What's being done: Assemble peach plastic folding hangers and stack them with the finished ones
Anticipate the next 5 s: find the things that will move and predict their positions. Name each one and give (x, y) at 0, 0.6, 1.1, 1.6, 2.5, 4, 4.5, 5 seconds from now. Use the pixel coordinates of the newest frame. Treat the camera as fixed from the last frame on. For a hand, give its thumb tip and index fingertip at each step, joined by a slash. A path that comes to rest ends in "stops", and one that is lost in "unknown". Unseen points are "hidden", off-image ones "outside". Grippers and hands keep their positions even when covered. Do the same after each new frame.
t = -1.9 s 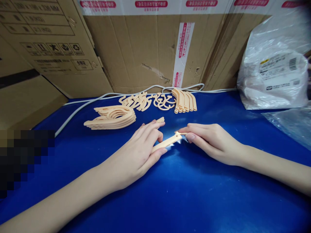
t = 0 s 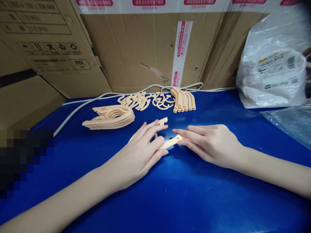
peach folding hanger: (172, 140) (171, 142) (171, 142) (171, 142) (172, 143) (167, 148) (164, 151) (162, 158)
left hand: (166, 151)/(168, 147) (165, 152)/(169, 147) (166, 152)/(167, 149) (165, 153)/(168, 148) (166, 153)/(169, 148) (155, 138)/(155, 123) (156, 138)/(157, 125) (157, 140)/(158, 125)
right hand: (181, 141)/(174, 131) (180, 143)/(174, 134) (181, 143)/(174, 135) (181, 142)/(172, 137) (180, 144)/(175, 138) (184, 150)/(177, 140) (181, 166)/(172, 150) (185, 172)/(167, 167)

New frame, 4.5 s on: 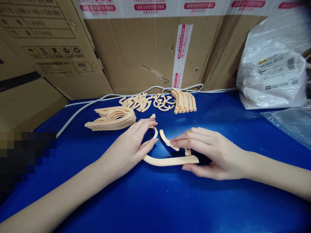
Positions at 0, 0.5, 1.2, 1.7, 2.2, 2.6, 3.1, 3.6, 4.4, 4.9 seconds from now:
peach folding hanger: (165, 152) (163, 158) (162, 153) (165, 151) (167, 152) (173, 149) (167, 148) (168, 140) (115, 109) (114, 112)
left hand: (158, 139)/(159, 127) (158, 140)/(160, 127) (161, 148)/(165, 131) (150, 137)/(164, 133) (153, 144)/(167, 134) (165, 163)/(168, 131) (166, 164)/(169, 133) (165, 158)/(168, 125) (118, 119)/(113, 101) (117, 120)/(111, 103)
right hand: (183, 167)/(173, 151) (187, 172)/(169, 168) (185, 158)/(173, 157) (188, 141)/(175, 141) (185, 138)/(178, 133) (183, 177)/(168, 131) (181, 153)/(174, 125) (183, 137)/(198, 147) (183, 154)/(171, 133) (183, 155)/(171, 132)

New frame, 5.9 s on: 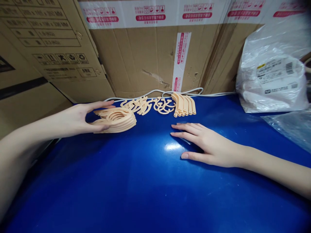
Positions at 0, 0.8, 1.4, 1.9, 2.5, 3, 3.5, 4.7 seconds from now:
left hand: (109, 125)/(113, 104) (109, 128)/(113, 105) (98, 131)/(103, 102) (98, 119)/(101, 100) (101, 116)/(104, 111) (102, 114)/(105, 111) (99, 112)/(96, 114) (101, 116)/(104, 105)

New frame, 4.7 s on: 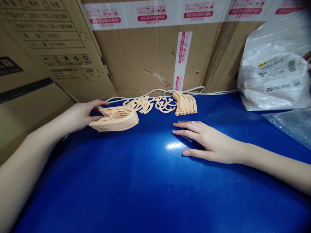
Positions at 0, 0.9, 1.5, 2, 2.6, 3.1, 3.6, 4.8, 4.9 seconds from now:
left hand: (105, 114)/(107, 105) (92, 92)/(93, 96) (154, 141)/(156, 134) (126, 127)/(121, 92) (114, 126)/(112, 102) (110, 111)/(108, 107) unknown

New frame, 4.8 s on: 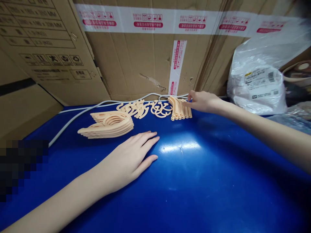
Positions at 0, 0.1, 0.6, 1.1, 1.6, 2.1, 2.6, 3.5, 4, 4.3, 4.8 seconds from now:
pair of peach hanger arms: (187, 109) (187, 108) (192, 108) (202, 143) (167, 157) stops
peach hanger hook: (163, 112) (163, 112) (163, 112) (163, 112) (163, 112) (163, 112) (163, 112) (159, 111) (180, 135) (180, 137) (180, 138)
left hand: (158, 156)/(160, 139) (158, 156)/(160, 139) (156, 157)/(159, 139) (160, 159)/(160, 143) (157, 161)/(153, 157) (158, 164)/(157, 158) (157, 162)/(154, 161) (158, 163)/(147, 161) (157, 162)/(150, 162) stops
right hand: (181, 104)/(189, 102) (182, 105)/(189, 104) (189, 107)/(193, 104) (202, 144)/(207, 140) (174, 165)/(172, 154) (177, 164)/(175, 157) (172, 148)/(173, 144) (160, 118)/(162, 118) (184, 143)/(184, 144) (185, 144)/(188, 147) (183, 145)/(186, 146)

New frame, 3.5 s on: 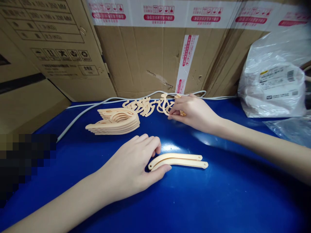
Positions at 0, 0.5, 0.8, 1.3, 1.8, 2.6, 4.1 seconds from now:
peach hanger hook: (166, 109) (189, 134) (189, 137) (189, 138) stops
right hand: (169, 116)/(170, 117) (194, 144)/(194, 145) (196, 144)/(198, 148) (194, 145)/(196, 146) (197, 140)/(196, 143) (168, 113)/(166, 110) (151, 99)/(149, 102)

